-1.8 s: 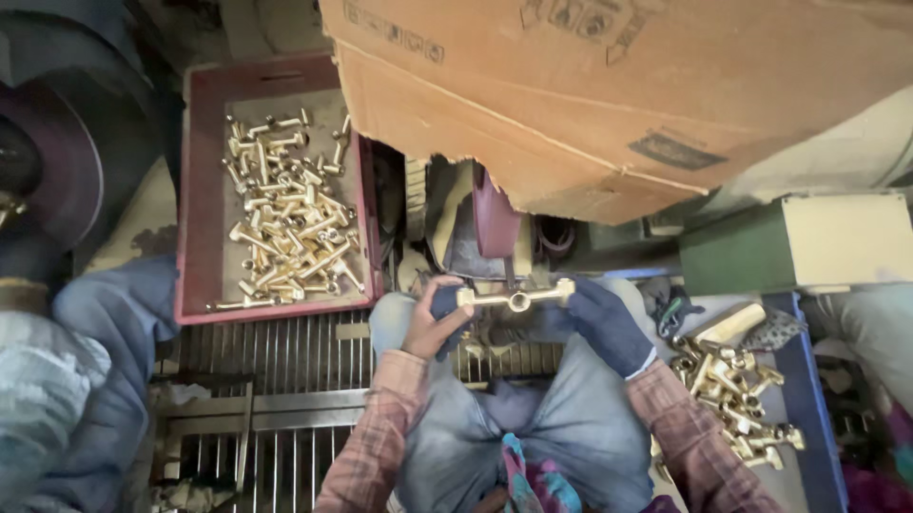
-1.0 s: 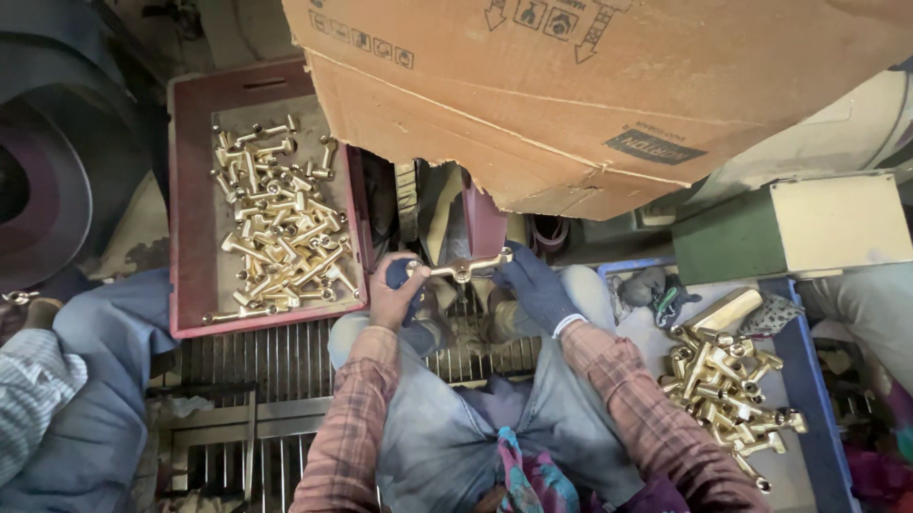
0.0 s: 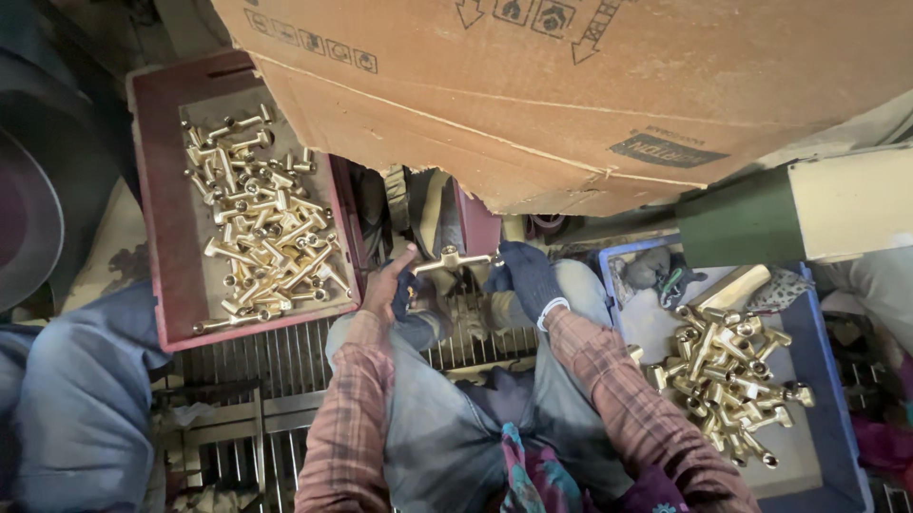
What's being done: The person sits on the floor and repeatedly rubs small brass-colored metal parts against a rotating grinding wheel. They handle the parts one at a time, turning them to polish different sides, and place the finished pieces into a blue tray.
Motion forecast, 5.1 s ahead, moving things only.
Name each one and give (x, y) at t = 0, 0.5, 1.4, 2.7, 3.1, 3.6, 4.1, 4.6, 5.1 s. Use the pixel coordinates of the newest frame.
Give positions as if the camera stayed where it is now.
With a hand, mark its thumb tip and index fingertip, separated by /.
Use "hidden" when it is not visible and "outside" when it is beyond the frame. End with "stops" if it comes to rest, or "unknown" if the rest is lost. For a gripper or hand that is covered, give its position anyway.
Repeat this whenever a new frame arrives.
brass T-shaped tap fitting: (451, 261) (457, 284) (453, 270) (505, 255) (499, 252) (502, 247) (517, 277) (505, 258) (499, 247)
left hand: (412, 247)/(410, 269) (417, 287)/(412, 270) (407, 266)/(416, 263) (443, 244)/(456, 245) (442, 242)/(452, 245) (445, 244)/(466, 252) (442, 269)/(452, 268) (441, 243)/(450, 242) (441, 242)/(460, 250)
right hand: (504, 252)/(497, 263) (516, 279)/(507, 263) (500, 246)/(499, 273) (535, 252)/(539, 237) (526, 239)/(526, 247) (527, 229)/(533, 245) (551, 284)/(556, 260) (530, 254)/(536, 241) (522, 229)/(525, 248)

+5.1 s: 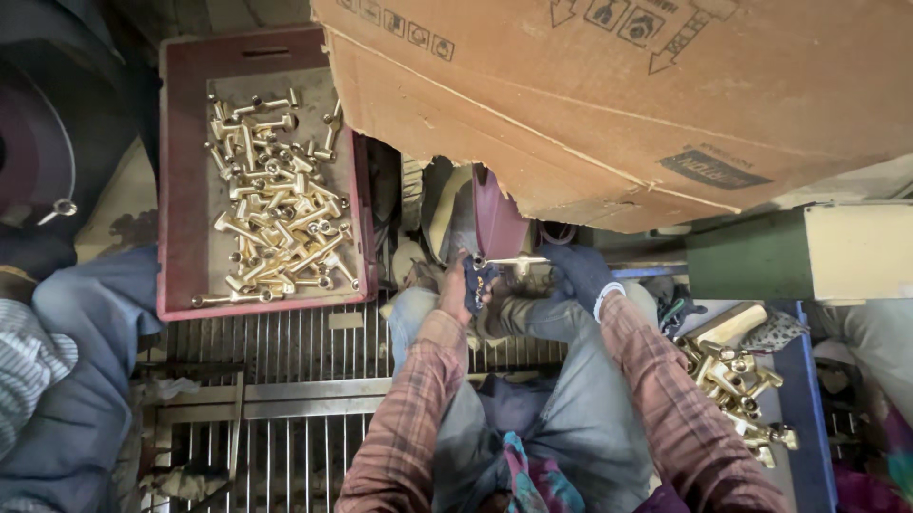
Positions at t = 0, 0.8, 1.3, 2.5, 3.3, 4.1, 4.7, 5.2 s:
brass T-shaped tap fitting: (521, 262) (530, 278) (520, 277) (481, 277) (481, 259) (483, 283) (479, 267) (485, 280)
left hand: (461, 251)/(479, 261) (463, 259)/(470, 260) (465, 259)/(481, 269) (440, 286)/(428, 266) (423, 241)/(430, 253) (427, 274)/(427, 269) (429, 257)/(435, 259) (425, 271)/(431, 261)
right hand: (549, 247)/(550, 266) (559, 282)/(570, 261) (547, 253)/(544, 263) (534, 281)/(525, 263) (534, 252)/(519, 254) (540, 290)/(531, 269) (528, 255)/(523, 273) (535, 288)/(530, 265)

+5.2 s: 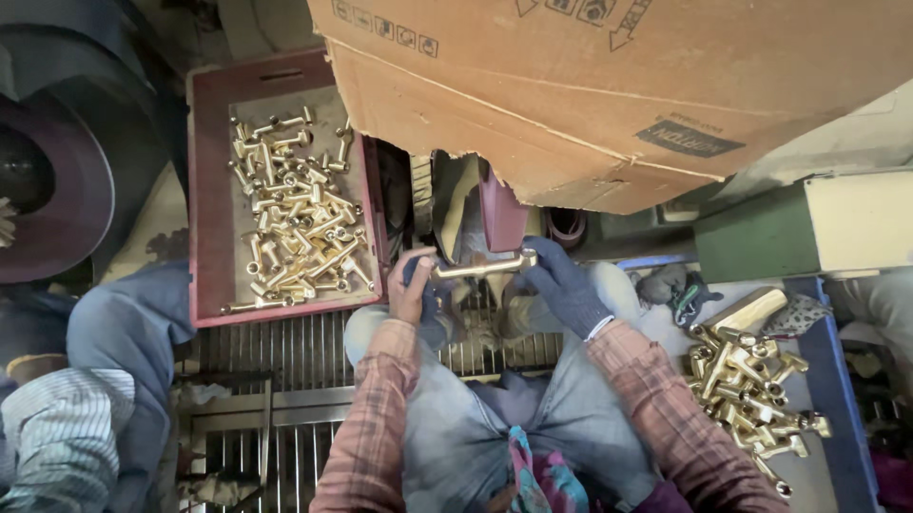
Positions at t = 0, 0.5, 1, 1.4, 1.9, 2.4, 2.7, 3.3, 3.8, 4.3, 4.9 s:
brass T-shaped tap fitting: (484, 268) (480, 258) (475, 268) (335, 185) hidden hidden hidden hidden hidden hidden hidden
brass T-shaped tap fitting: hidden hidden hidden hidden hidden (750, 340) (781, 318) (553, 303) (534, 271) (530, 264) (530, 258)
left hand: (427, 262)/(433, 254) (433, 247)/(437, 245) (432, 248)/(432, 254) (335, 201)/(307, 195) (443, 292)/(416, 283) (449, 287)/(419, 275) (448, 297)/(427, 277) (458, 284)/(465, 274) (469, 261)/(475, 259) (471, 256)/(471, 256) (472, 253)/(478, 254)
right hand: (530, 271)/(524, 250) (523, 251)/(517, 244) (526, 254)/(532, 295) (599, 281)/(579, 283) (686, 386)/(701, 373) (716, 358)/(726, 348) (820, 360)/(828, 338) (600, 314)/(596, 293) (570, 269)/(569, 247) (561, 260)/(566, 243) (560, 246)/(558, 247)

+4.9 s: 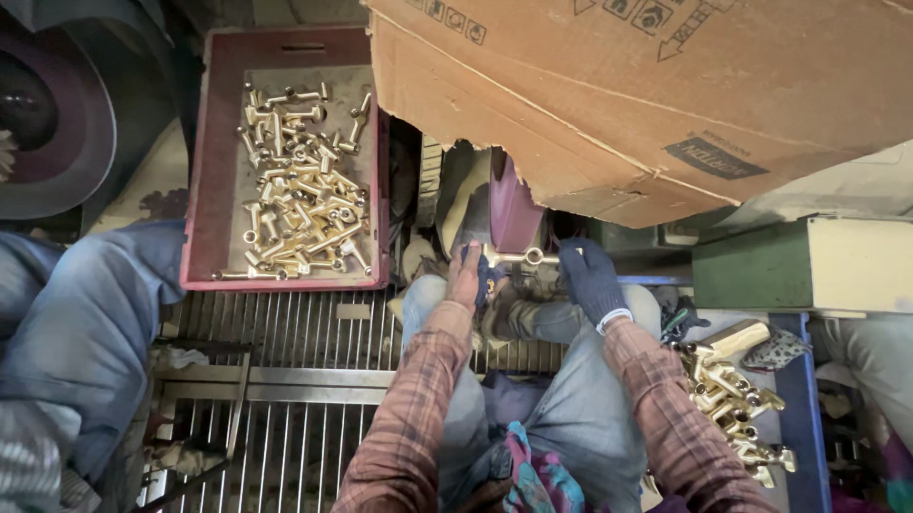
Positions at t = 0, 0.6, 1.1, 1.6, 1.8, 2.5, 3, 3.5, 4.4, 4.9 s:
brass T-shaped tap fitting: (534, 256) (532, 254) (542, 261) (543, 265) (537, 253) (530, 263) (516, 300) (489, 260) (483, 252) (486, 246)
left hand: (474, 243)/(479, 244) (475, 242)/(482, 245) (485, 255)/(498, 261) (476, 246)/(480, 248) (475, 235)/(478, 236) (470, 242)/(487, 256) (458, 287)/(456, 272) (434, 230)/(437, 232) (424, 220)/(435, 236) (438, 227)/(438, 231)
right hand: (568, 249)/(564, 250) (561, 241)/(559, 258) (568, 244)/(567, 264) (576, 267)/(584, 245) (567, 254)/(572, 238) (555, 248)/(556, 264) (565, 308)/(561, 277) (536, 266)/(539, 242) (529, 256)/(525, 245) (536, 243)/(532, 239)

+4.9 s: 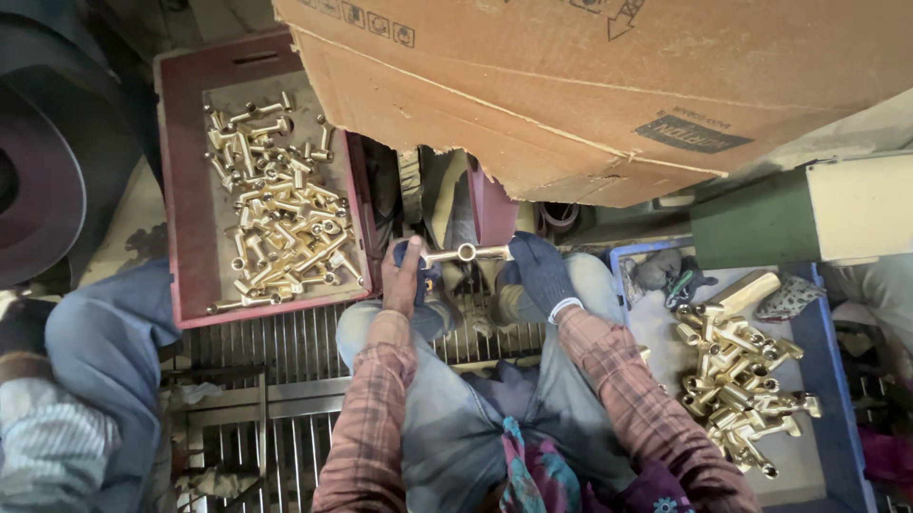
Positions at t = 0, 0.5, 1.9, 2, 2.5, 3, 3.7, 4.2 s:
brass T-shaped tap fitting: (466, 252) (464, 247) (464, 254) (466, 252) (476, 270) (518, 282) (523, 260) (518, 254)
left hand: (415, 240)/(418, 243) (417, 237)/(420, 252) (421, 249)/(421, 242) (421, 248)/(424, 242) (419, 268)/(432, 270) (455, 265)/(467, 267) (460, 244)/(469, 246) (458, 243)/(471, 248)
right hand: (515, 242)/(512, 237) (516, 231)/(506, 241) (521, 247)/(511, 237) (523, 241)/(510, 238) (535, 257)/(526, 268) (556, 281)/(555, 269) (553, 258)/(560, 239) (548, 244)/(550, 242)

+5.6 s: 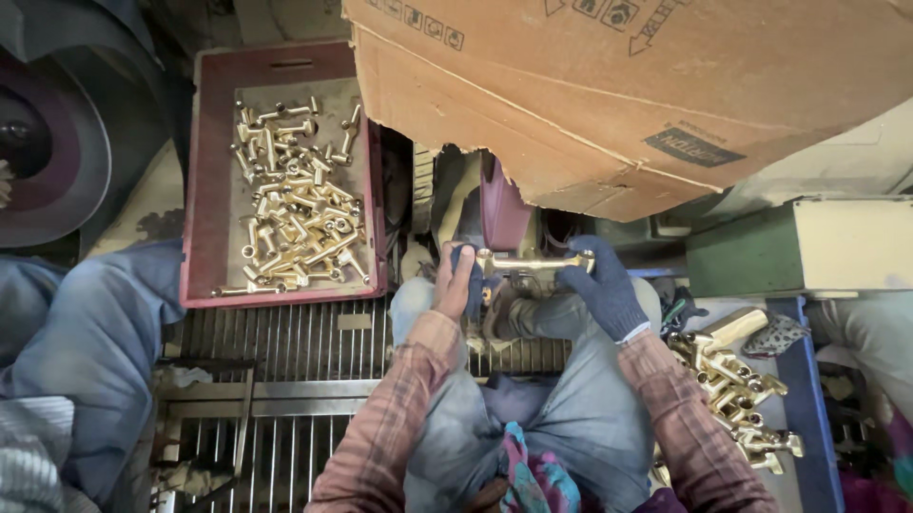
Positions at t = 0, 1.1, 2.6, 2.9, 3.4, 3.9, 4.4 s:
brass T-shaped tap fitting: (532, 264) (529, 281) (474, 247) (478, 247) (477, 249) (473, 271) (478, 250)
left hand: (467, 250)/(470, 252) (477, 275)/(475, 270) (424, 231)/(427, 235) (426, 235)/(429, 241) (425, 240)/(429, 249) (420, 269)/(417, 263) (428, 235)/(432, 234)
right hand: (568, 271)/(575, 245) (575, 277)/(566, 261) (522, 247)/(522, 239) (525, 242)/(516, 239) (527, 240)/(517, 253) (533, 279)/(528, 258) (528, 247)/(521, 236)

